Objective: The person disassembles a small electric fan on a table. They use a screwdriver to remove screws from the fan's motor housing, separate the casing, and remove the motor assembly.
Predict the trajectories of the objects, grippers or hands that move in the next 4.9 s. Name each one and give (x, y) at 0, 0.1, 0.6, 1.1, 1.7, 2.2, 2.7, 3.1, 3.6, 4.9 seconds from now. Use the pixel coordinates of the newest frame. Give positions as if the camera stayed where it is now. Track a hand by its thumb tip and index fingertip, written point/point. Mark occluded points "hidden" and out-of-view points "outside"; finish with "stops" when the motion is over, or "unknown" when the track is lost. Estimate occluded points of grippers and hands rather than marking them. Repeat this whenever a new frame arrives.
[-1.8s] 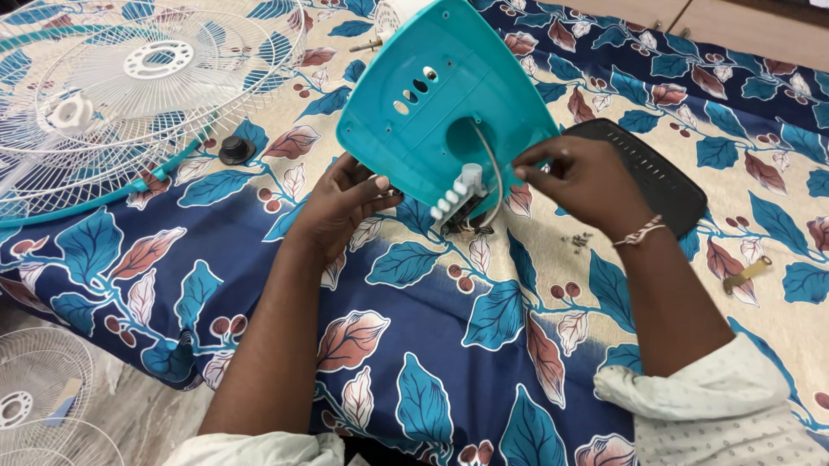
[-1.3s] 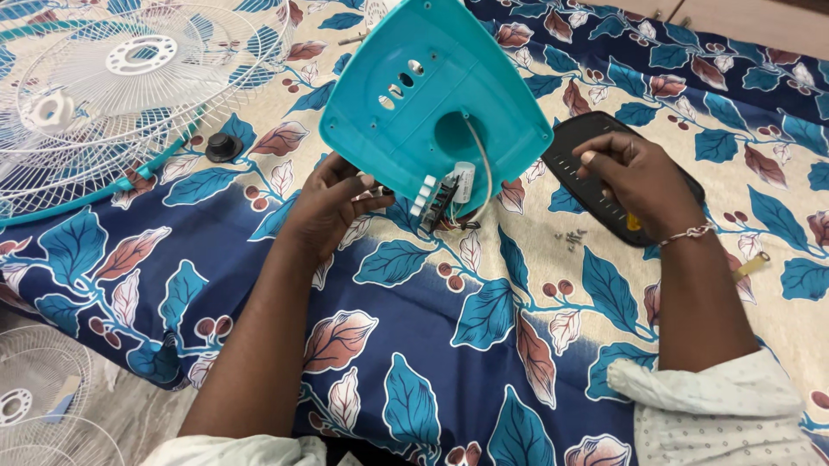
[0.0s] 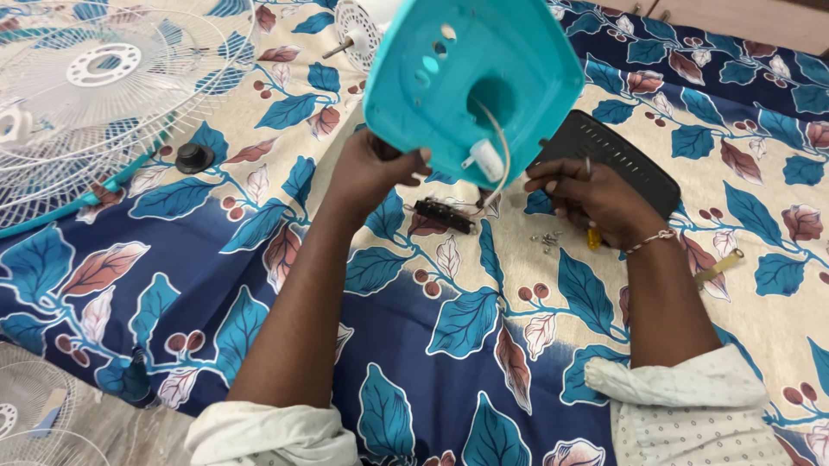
teal fan body with white motor housing: (464, 80) (472, 89) (480, 78) (496, 78) (503, 90) (496, 86) (499, 80) (495, 86) (506, 49) (532, 54)
black switch block with white buttons: (443, 215) (446, 213) (452, 207) (576, 156) (559, 162) (554, 156) hidden hidden hidden hidden
yellow-handled screwdriver: (593, 233) (592, 239) (559, 238) hidden hidden hidden hidden hidden hidden hidden
left hand: (429, 154)/(425, 149) (429, 172)/(423, 164) (439, 167)/(440, 131) (456, 187)/(459, 131) (461, 206)/(467, 160) (390, 109)/(400, 92) (439, 81)/(443, 43) (440, 56)/(437, 42) (438, 43)/(439, 25) (333, 89)/(321, 53)
right hand: (550, 189)/(532, 178) (536, 202)/(520, 192) (499, 187)/(502, 205) (599, 126)/(606, 131) (556, 139)/(555, 129) (542, 130)/(532, 126) (529, 172)/(508, 148) (516, 179)/(508, 155) (558, 131)/(552, 116) (581, 128)/(589, 123)

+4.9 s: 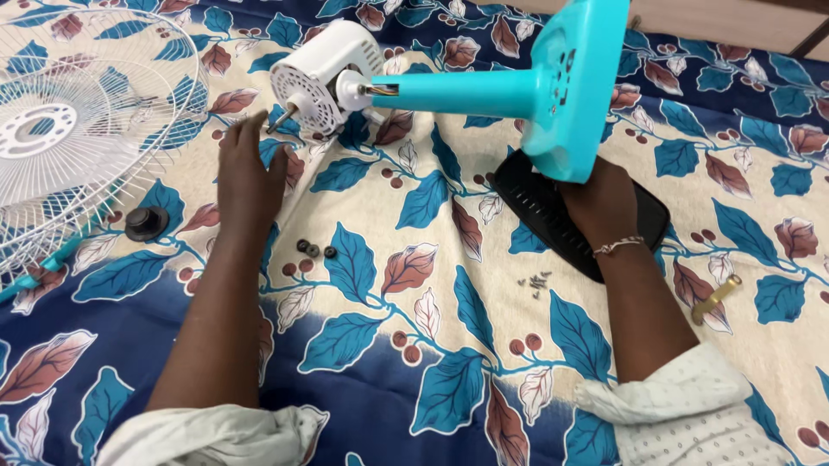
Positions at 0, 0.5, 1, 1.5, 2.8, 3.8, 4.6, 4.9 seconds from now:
teal fan body with white motor housing: (499, 93) (492, 93) (485, 95) (499, 114) (501, 144) (481, 142) (478, 141) (465, 144)
black switch block with white buttons: hidden hidden (561, 177) (572, 169) (563, 237) stops
yellow-handled screwdriver: hidden hidden hidden hidden (390, 189) (343, 117) (328, 113) (282, 135)
left hand: (284, 147)/(266, 110) (287, 136)/(285, 115) (266, 116)/(274, 114) (324, 153)/(310, 147) (360, 207)/(286, 130) (366, 206)/(291, 129) stops
right hand: (557, 170)/(566, 163) (550, 172)/(566, 161) (569, 163)/(582, 157) (570, 169)/(618, 112) (376, 163)/(332, 131) (333, 139)/(348, 44) (315, 143)/(319, 50) (273, 151)/(257, 80)

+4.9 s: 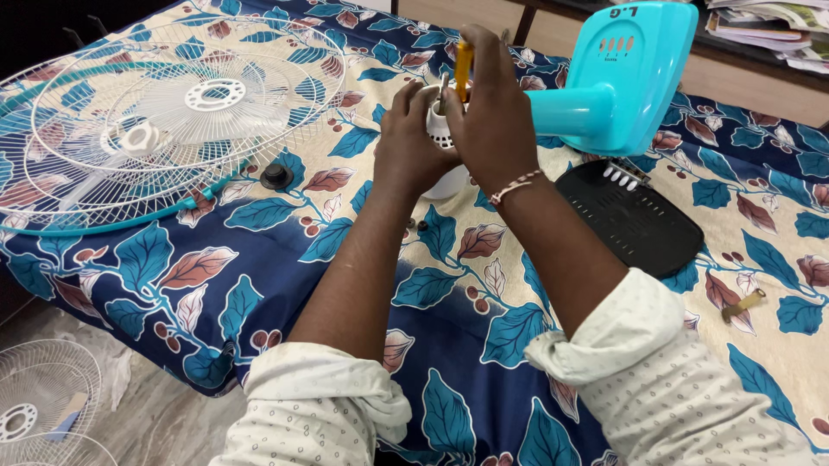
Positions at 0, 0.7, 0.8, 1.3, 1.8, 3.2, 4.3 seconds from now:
right hand: (444, 89)/(467, 34) (459, 76)/(463, 24) (466, 77)/(468, 21) (456, 71)/(466, 19) (446, 70)/(449, 14) (446, 68)/(456, 34) (440, 61)/(444, 24)

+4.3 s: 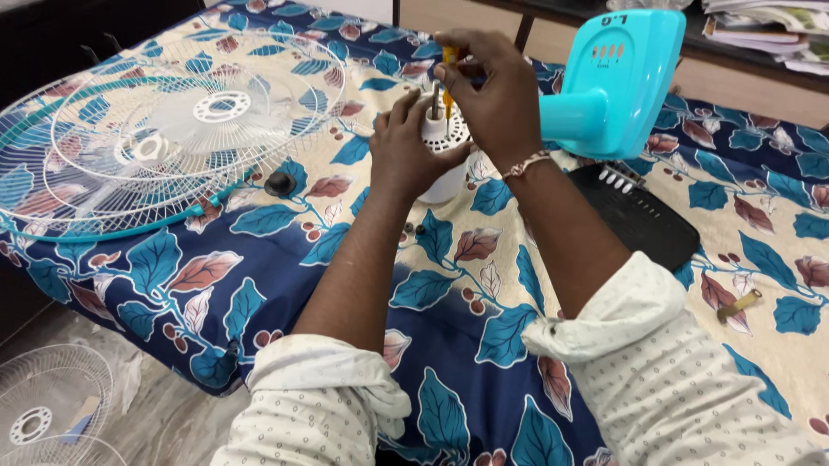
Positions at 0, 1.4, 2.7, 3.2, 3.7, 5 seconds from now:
yellow-handled screwdriver: (448, 78) (455, 84) (467, 79) (467, 75) (476, 76) (483, 91)
left hand: (469, 152)/(428, 96) (469, 150)/(429, 94) (471, 149)/(429, 96) (465, 143)/(425, 98) (466, 146)/(425, 93) (444, 127)/(444, 119)
right hand: (434, 67)/(436, 31) (437, 78)/(448, 51) (447, 89)/(464, 47) (461, 79)/(474, 37) (472, 73)/(472, 25) (469, 113)/(456, 94)

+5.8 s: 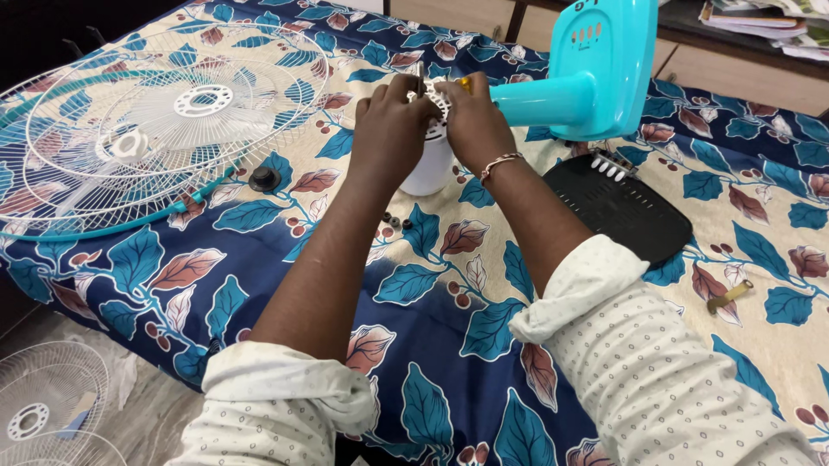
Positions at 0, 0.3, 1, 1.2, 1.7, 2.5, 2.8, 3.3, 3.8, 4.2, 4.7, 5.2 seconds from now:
small metal screw: hidden hidden hidden hidden hidden hidden hidden (383, 193) (508, 228) (558, 254) (560, 256) hidden
left hand: (428, 120)/(431, 116) (435, 115)/(422, 103) (425, 108)/(419, 98) (424, 111)/(420, 98) (434, 117)/(430, 112) (416, 115)/(401, 113) (381, 175)/(379, 174) (385, 193)/(375, 192) (508, 230)/(502, 226) (560, 252)/(554, 247) (498, 193)/(492, 194) (439, 87)/(387, 34)

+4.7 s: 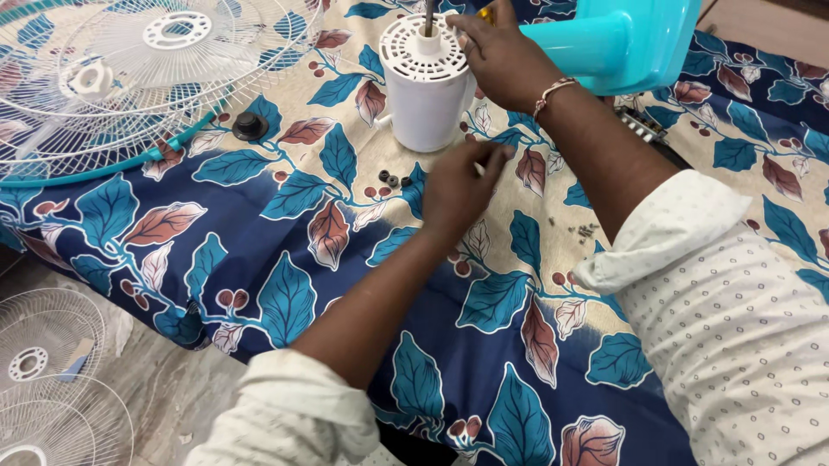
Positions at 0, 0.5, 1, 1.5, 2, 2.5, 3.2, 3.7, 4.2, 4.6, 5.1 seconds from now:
teal fan body with white motor housing: (574, 47) (568, 48) (564, 44) (599, 53) (584, 60) (577, 64) (582, 59) (583, 58) (579, 60) (588, 54) (575, 60)
yellow-handled screwdriver: (484, 14) (483, 18) (488, 8) outside outside outside outside outside outside outside outside
left hand: (507, 154)/(500, 155) (445, 20)/outside (452, 85)/outside (465, 127)/(396, 17) (471, 135)/(388, 15) (465, 135)/(386, 13) (469, 134)/(391, 19) (467, 134)/(397, 25) stops
right hand: (463, 40)/(451, 18) (462, 45)/(449, 19) (481, 45)/outside outside outside (435, 5)/outside outside outside outside outside outside

